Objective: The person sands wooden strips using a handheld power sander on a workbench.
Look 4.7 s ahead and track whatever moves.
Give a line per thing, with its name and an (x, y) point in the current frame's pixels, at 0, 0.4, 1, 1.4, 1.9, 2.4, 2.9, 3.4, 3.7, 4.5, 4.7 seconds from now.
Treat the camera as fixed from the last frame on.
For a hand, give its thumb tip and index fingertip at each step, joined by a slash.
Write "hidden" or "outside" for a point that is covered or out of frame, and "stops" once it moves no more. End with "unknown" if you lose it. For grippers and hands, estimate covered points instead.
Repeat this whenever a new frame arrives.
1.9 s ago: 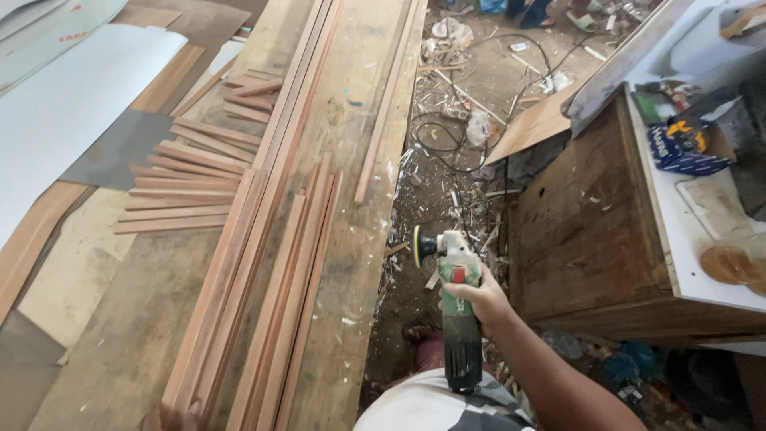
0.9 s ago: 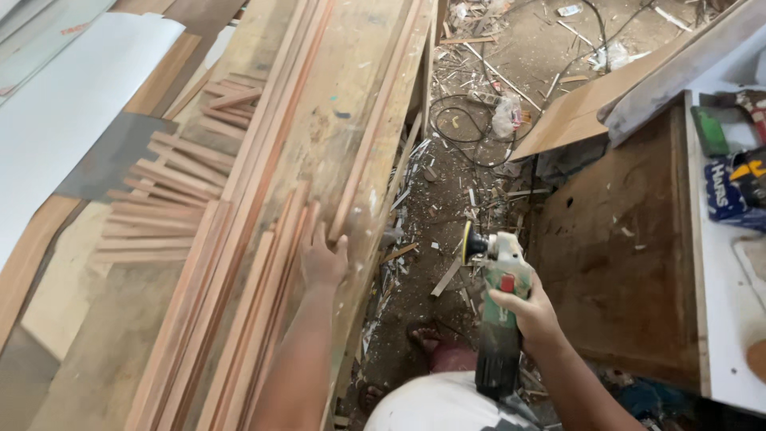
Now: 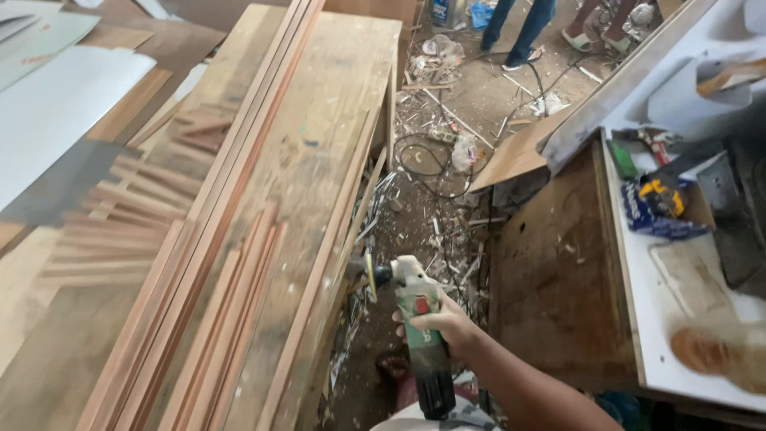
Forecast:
green handheld power sander: (421, 326) outside outside outside outside outside outside outside outside outside outside
long wooden strip: (316, 275) (287, 343) outside outside (274, 414) (296, 397) (308, 367) (308, 367) (299, 382) outside outside
left hand: (285, 383)/(282, 371) outside outside outside outside outside outside outside outside outside outside
right hand: (412, 322)/(403, 294) outside/(351, 410) outside outside outside outside outside outside outside outside outside

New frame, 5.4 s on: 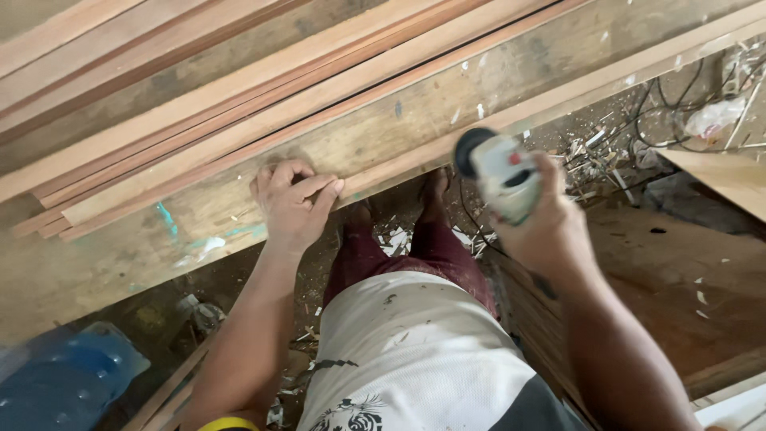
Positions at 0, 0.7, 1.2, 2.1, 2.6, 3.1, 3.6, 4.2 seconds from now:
green handheld power sander: (506, 180) (374, 230) (369, 226) (522, 169) (459, 193) (680, 119) (468, 204) (511, 171)
long wooden strip: (545, 104) (494, 122) (494, 122) (543, 103) (575, 92) (606, 81) (533, 113) (468, 141)
left hand: (337, 182)/(332, 177) (275, 181)/(276, 186) (243, 190)/(238, 192) (321, 182)/(320, 175) (349, 184)/(340, 176) (382, 177)/(373, 162) (276, 234)/(253, 207) (274, 186)/(208, 165)
right hand: (495, 220)/(530, 158) (394, 267)/(395, 200) (379, 268)/(384, 197) (510, 209)/(547, 150) (474, 234)/(491, 164) (642, 149)/(709, 100) (474, 244)/(497, 175) (516, 212)/(532, 149)

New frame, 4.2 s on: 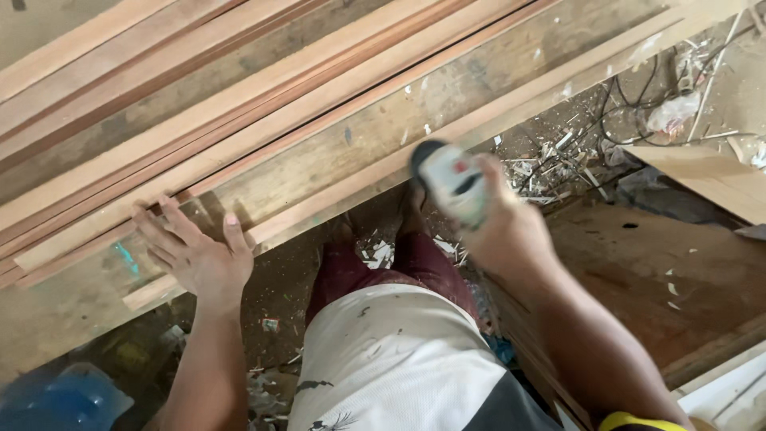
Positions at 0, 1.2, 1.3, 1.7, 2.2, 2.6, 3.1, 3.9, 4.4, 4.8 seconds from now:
green handheld power sander: (454, 184) (347, 232) (394, 207) (550, 143) (372, 219) (594, 120) (459, 191) (566, 122) (502, 147) (365, 216)
long wooden strip: (401, 160) (365, 177) (370, 171) (390, 155) (424, 146) (441, 138) (344, 186) (384, 160) (347, 174) (315, 194)
left hand: (228, 214)/(159, 198) (211, 224)/(143, 203) (222, 217)/(146, 200) (225, 212)/(152, 201) (243, 217)/(169, 196) (279, 236)/(248, 219) (190, 275)/(139, 243) (280, 190)/(210, 167) (266, 186)/(201, 162) (266, 190)/(209, 161)
right hand: (461, 224)/(471, 162) (377, 271)/(365, 204) (408, 251)/(412, 185) (527, 178)/(571, 127) (413, 251)/(391, 187) (581, 161)/(614, 101) (463, 233)/(481, 168) (562, 162)/(588, 101) (493, 183)/(523, 128) (396, 256)/(387, 186)

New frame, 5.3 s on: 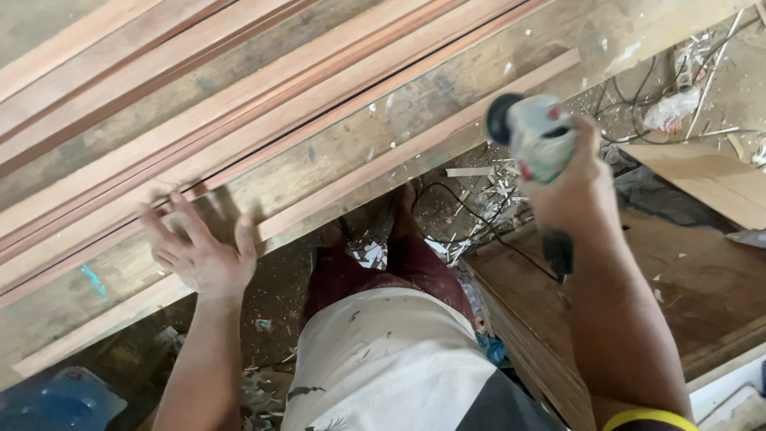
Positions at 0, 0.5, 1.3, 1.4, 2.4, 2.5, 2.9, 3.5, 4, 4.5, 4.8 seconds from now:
green handheld power sander: (541, 141) (379, 245) (515, 159) (541, 150) (379, 220) (430, 195) (544, 152) (334, 231) (404, 207) (298, 252) (431, 191)
long wooden strip: (311, 205) (232, 244) (258, 231) (258, 231) (246, 235) (252, 234) (258, 232) (231, 239) (203, 251) (208, 254) (239, 241)
left hand: (246, 215)/(173, 194) (191, 282)/(165, 262) (233, 221)/(219, 234) (233, 221)/(219, 235) (230, 219)/(217, 229) (229, 220)/(218, 231) (232, 219)/(218, 233) (206, 232)/(212, 234) (196, 247)/(205, 236) (183, 267)/(179, 225) (213, 231)/(197, 219)
right hand: (524, 182)/(562, 126) (384, 284)/(400, 219) (500, 198)/(536, 141) (518, 183)/(566, 132) (398, 266)/(395, 195) (436, 241)/(446, 175) (518, 184)/(570, 135) (359, 271)/(360, 204) (391, 248)/(414, 190) (334, 293)/(317, 220) (434, 235)/(454, 169)

